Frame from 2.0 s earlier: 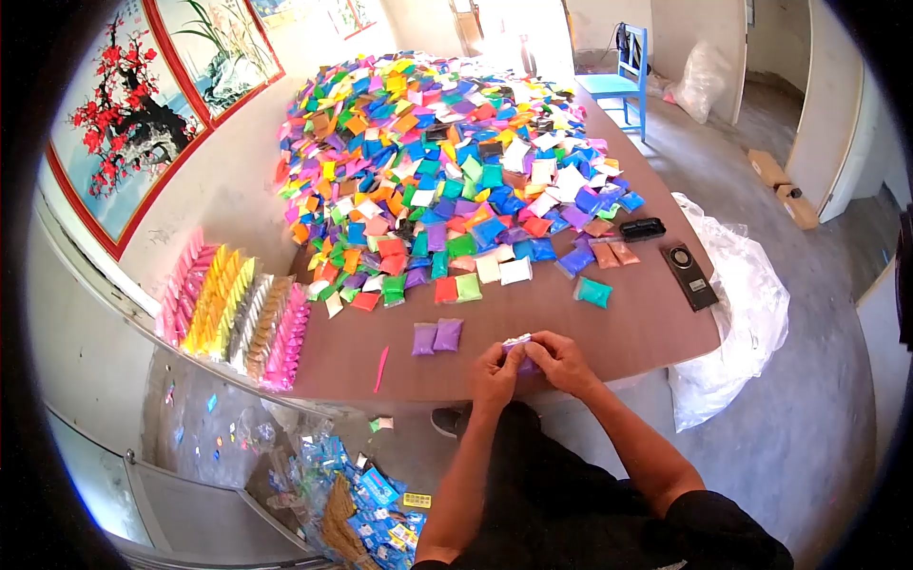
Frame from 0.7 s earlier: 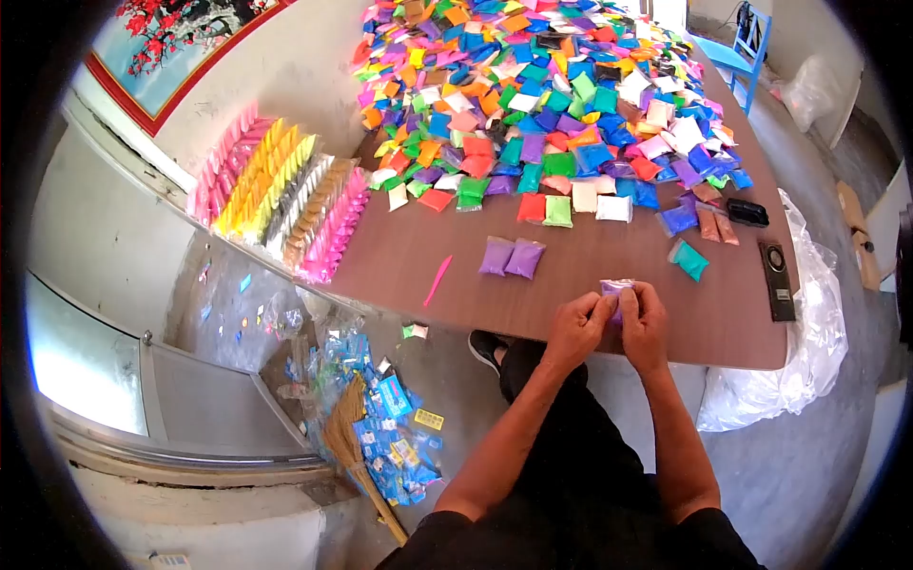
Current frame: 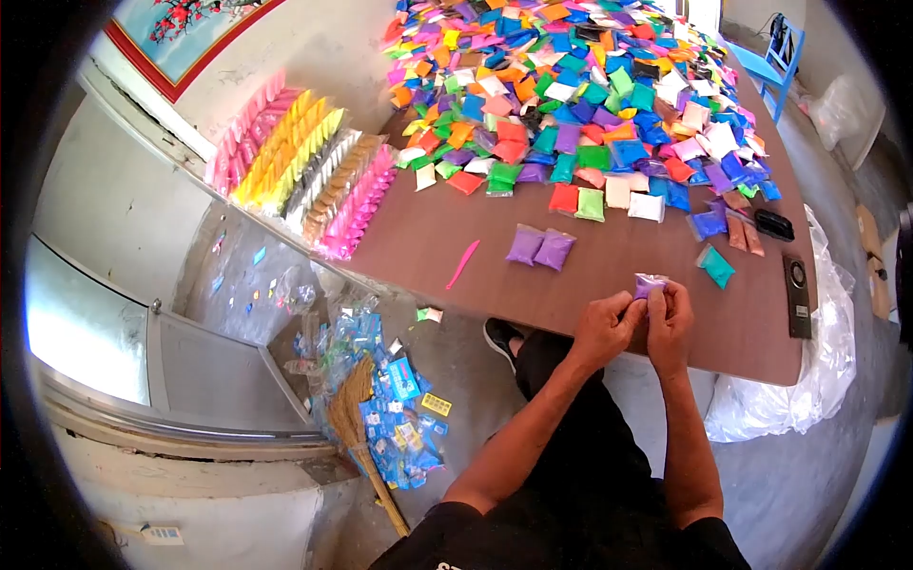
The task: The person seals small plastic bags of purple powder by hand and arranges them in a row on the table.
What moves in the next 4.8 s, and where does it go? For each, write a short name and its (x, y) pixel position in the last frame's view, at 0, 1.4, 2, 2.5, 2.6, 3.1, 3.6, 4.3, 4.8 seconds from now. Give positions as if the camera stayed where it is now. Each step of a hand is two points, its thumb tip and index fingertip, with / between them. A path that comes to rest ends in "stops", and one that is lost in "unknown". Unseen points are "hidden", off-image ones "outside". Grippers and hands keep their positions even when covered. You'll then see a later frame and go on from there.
small plastic bag of purple powder: (649, 294) (639, 301) (639, 308) (636, 306) (634, 300) (639, 306) (640, 308) (655, 193) (683, 182)
left hand: (643, 303)/(628, 315) (634, 301)/(630, 309) (628, 297)/(627, 301) (629, 297)/(628, 300) (627, 295)/(627, 298) (630, 298)/(631, 295) (636, 289)/(635, 290) (653, 187)/(652, 187) (680, 178)/(677, 182)
right hand: (656, 293)/(656, 283) (648, 302)/(646, 294) (642, 306)/(642, 296) (641, 305)/(640, 298) (639, 306)/(639, 299) (639, 311)/(640, 301) (644, 308)/(643, 301) (665, 200)/(662, 194) (695, 185)/(687, 184)

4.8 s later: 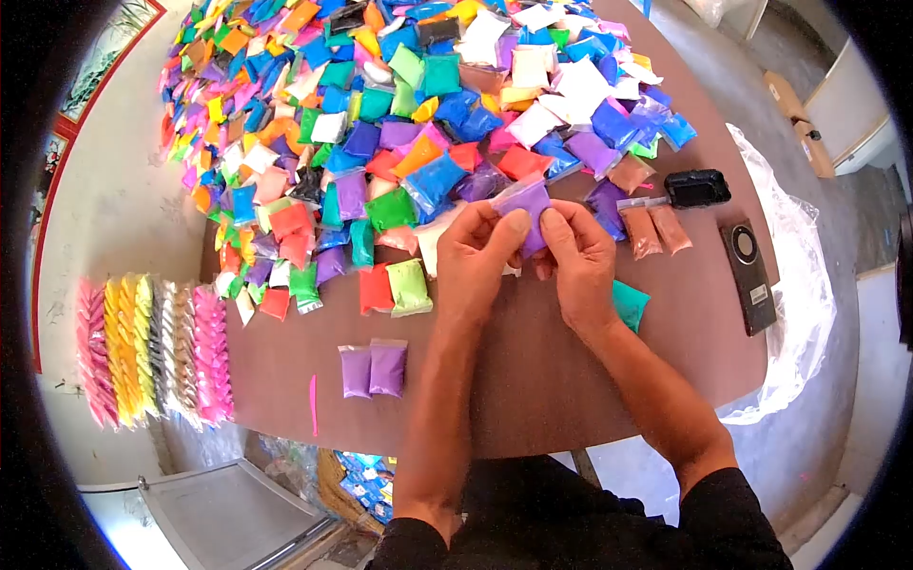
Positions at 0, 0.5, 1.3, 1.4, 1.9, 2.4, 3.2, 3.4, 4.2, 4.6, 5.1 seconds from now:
small plastic bag of purple powder: (526, 215) (523, 239) (528, 231) (529, 230) (525, 232) (520, 237) (516, 242) (508, 241) (519, 247) stops
left hand: (516, 214)/(516, 216) (521, 224)/(512, 248) (522, 228)/(503, 267) (522, 230)/(509, 265) (511, 222)/(504, 264) (513, 227)/(501, 261) (511, 226)/(505, 248) (500, 227)/(494, 246) (507, 230)/(506, 240) (505, 223)/(505, 235) (509, 225)/(505, 228)
right hand: (549, 214)/(534, 213) (535, 219)/(523, 231) (540, 218)/(528, 239) (549, 213)/(534, 237) (537, 220)/(523, 239) (531, 222)/(522, 243) (530, 225)/(525, 239) (520, 232)/(515, 246) (524, 228)/(514, 232) (523, 231)/(514, 232) (528, 227)/(516, 222)

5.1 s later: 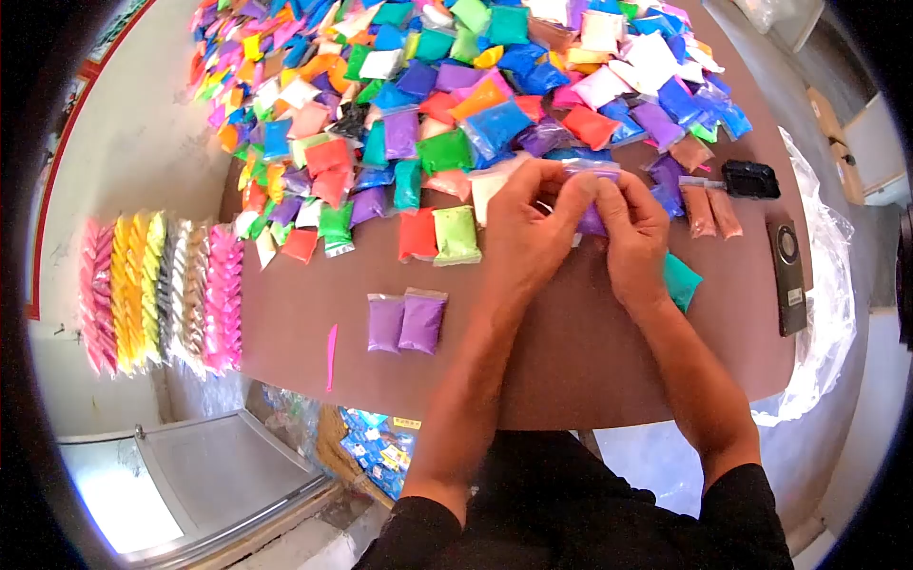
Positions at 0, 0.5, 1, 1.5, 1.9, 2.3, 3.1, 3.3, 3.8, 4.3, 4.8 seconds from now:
small plastic bag of purple powder: (592, 199) (585, 194) (597, 186) (609, 178) (606, 185) (589, 190) (590, 199) (593, 198) (592, 200) (592, 200) (599, 189)
left hand: (583, 178)/(575, 182) (581, 183)/(572, 185) (592, 184)/(590, 183) (603, 192)/(597, 183) (595, 184)/(587, 182) (582, 179)/(576, 185) (584, 182)/(578, 193) (588, 177)/(583, 187) (588, 185)/(579, 193) (589, 191)/(582, 203) (597, 192)/(590, 207)
right hand: (600, 184)/(587, 178) (600, 181)/(580, 178) (617, 172)/(594, 173) (629, 172)/(606, 175) (620, 176)/(602, 176) (607, 182)/(584, 180) (611, 181)/(595, 179) (611, 185)/(595, 183) (612, 184)/(595, 182) (612, 183)/(588, 190) (626, 172)/(598, 177)

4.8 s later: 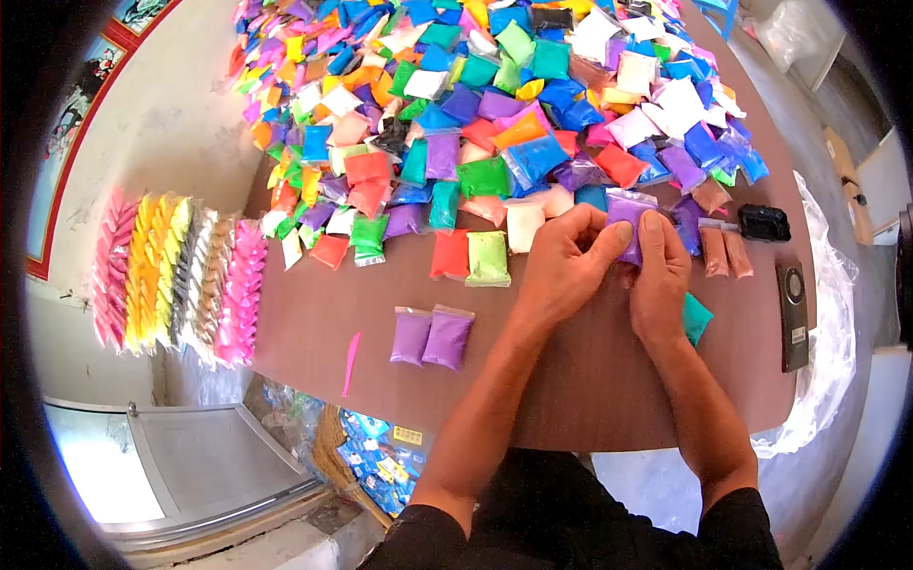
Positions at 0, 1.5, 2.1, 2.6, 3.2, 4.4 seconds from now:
small plastic bag of purple powder: (628, 227) (609, 234) (602, 240) (612, 234) (627, 225) (615, 231)
left hand: (627, 229)/(618, 243) (601, 218)/(601, 234) (600, 216)/(586, 240) (614, 222)/(602, 241) (625, 231)/(615, 240) (611, 218)/(602, 238)
right hand: (653, 213)/(627, 215) (627, 228)/(608, 233) (621, 229)/(599, 238) (631, 225)/(611, 226) (647, 221)/(624, 232) (630, 225)/(615, 244)

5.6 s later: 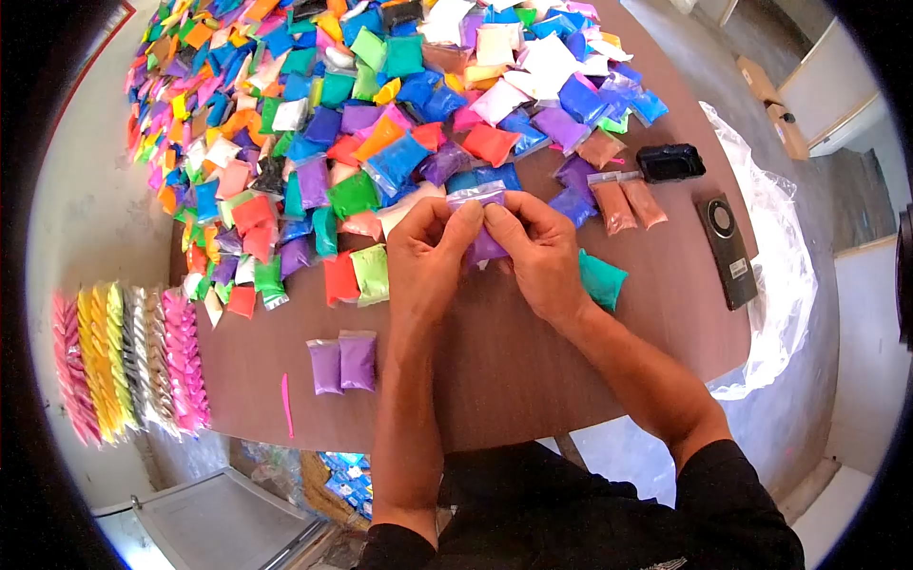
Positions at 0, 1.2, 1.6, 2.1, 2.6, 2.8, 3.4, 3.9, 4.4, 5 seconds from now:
small plastic bag of purple powder: (481, 224) (488, 232) (492, 233) (486, 220) (501, 210) (475, 257) (467, 520) (470, 529) (470, 520) (475, 524)
left hand: (471, 203)/(466, 226) (466, 205)/(468, 223) (475, 204)/(473, 223) (476, 212)/(466, 235) (493, 223)/(487, 226) (471, 284)/(466, 272) (466, 531)/(466, 522) (469, 533)/(469, 531) (460, 523)/(460, 519) (456, 519)/(453, 512)
right hand: (491, 209)/(479, 211) (493, 210)/(482, 206) (498, 203)/(489, 199) (502, 202)/(483, 206) (526, 200)/(510, 205) (490, 244)/(483, 249) (480, 524)/(465, 514) (481, 530)/(470, 520) stops

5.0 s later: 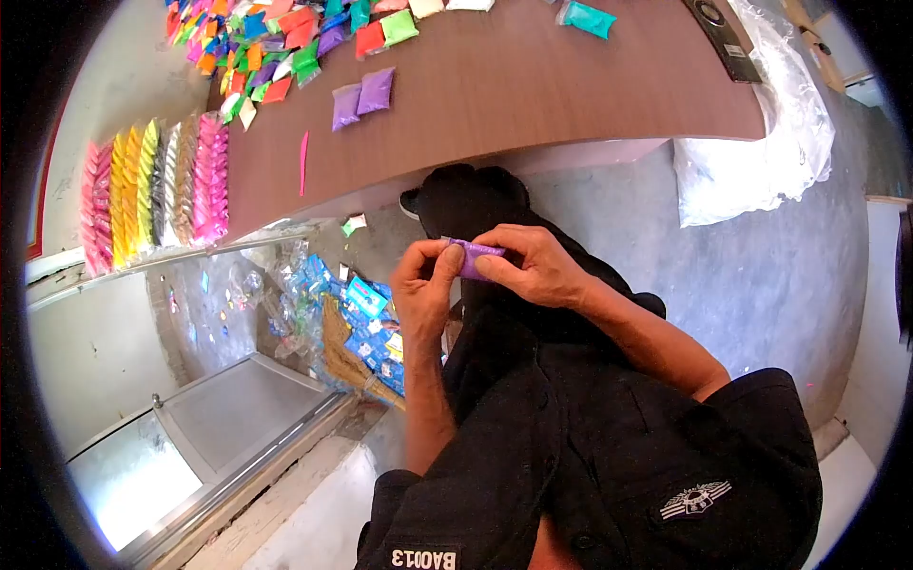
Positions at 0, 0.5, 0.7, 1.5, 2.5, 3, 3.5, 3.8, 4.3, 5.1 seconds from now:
small plastic bag of purple powder: (476, 259) (478, 258) (479, 257) (476, 246) (479, 238) (478, 234) (476, 242) (479, 240) (482, 243) (504, 136)
left hand: (455, 251)/(454, 247) (465, 249)/(463, 248) (467, 247)/(464, 245) (467, 248)/(468, 249) (468, 240)/(467, 236) (466, 238)/(465, 236) (466, 241)/(465, 239) (468, 240)/(469, 241) (464, 234)/(466, 237) (421, 208)/(428, 208)
right hand: (484, 263)/(479, 251) (484, 264)/(481, 250) (486, 260)/(483, 251) (487, 253)/(482, 237) (488, 242)/(482, 230) (484, 242)/(483, 229) (484, 249)/(481, 238) (487, 244)/(482, 235) (485, 244)/(482, 236) (526, 135)/(519, 116)

